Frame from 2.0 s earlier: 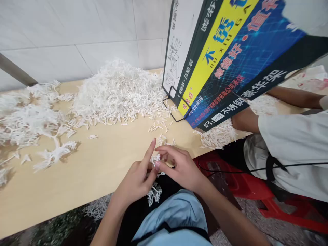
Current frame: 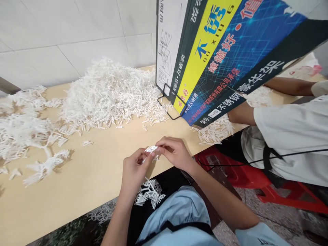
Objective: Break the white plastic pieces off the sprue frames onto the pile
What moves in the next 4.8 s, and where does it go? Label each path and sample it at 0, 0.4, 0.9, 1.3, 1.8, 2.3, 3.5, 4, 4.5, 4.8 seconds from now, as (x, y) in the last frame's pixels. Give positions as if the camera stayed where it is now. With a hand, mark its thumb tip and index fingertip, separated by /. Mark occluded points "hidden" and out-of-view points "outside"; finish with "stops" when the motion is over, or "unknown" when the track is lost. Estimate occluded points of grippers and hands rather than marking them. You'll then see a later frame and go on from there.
small white plastic sprig: (152, 150) (150, 150) (157, 155) (156, 150) (154, 155) (157, 155) (157, 153) (155, 151) stops
left hand: (154, 152)/(150, 158) (149, 152)/(151, 153) (153, 154)/(155, 158) (152, 152)/(153, 161) (153, 155)/(155, 163) (153, 156)/(155, 164) (154, 157)/(156, 165) (152, 154)/(155, 158) (155, 157)/(155, 162) (153, 152)/(153, 158)
right hand: (156, 147)/(155, 150) (158, 147)/(152, 149) (152, 145)/(153, 148) (155, 140)/(156, 143) (150, 148)/(151, 152) (155, 144)/(158, 149) (155, 130)/(155, 124) (148, 143)/(153, 150) (164, 121)/(157, 129) (146, 147)/(144, 150)

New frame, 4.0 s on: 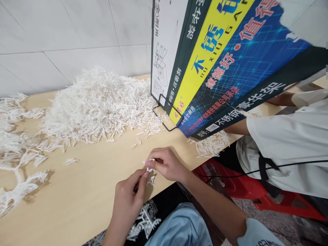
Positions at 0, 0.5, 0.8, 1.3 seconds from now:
small white plastic sprig: (150, 170) (152, 170) (150, 170) (145, 162)
left hand: (147, 175)/(150, 178) (150, 178)/(151, 183) (148, 172)/(148, 177) (145, 171)/(144, 173)
right hand: (142, 162)/(149, 169) (160, 136)/(153, 144) (140, 167)/(138, 169) (152, 144)/(144, 136)

